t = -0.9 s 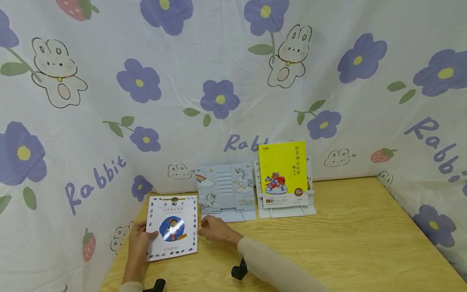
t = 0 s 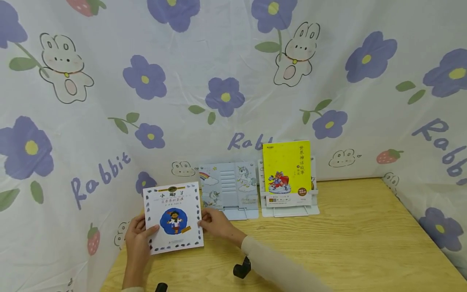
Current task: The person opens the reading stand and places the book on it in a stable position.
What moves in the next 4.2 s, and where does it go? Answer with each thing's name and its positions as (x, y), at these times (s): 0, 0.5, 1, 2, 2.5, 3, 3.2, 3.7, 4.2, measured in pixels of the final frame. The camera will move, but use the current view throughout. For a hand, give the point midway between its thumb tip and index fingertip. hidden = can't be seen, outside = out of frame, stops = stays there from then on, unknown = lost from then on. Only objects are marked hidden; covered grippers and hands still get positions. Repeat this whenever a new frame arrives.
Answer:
white picture book with blue circle: (174, 218) (189, 201) (208, 186) (227, 174) (227, 177) (228, 180) stops
left hand: (150, 216) (165, 202) (183, 188) (203, 175) (203, 177) (203, 180) (203, 183) stops
right hand: (193, 218) (209, 203) (227, 188) (244, 177) (243, 180) (243, 183) stops

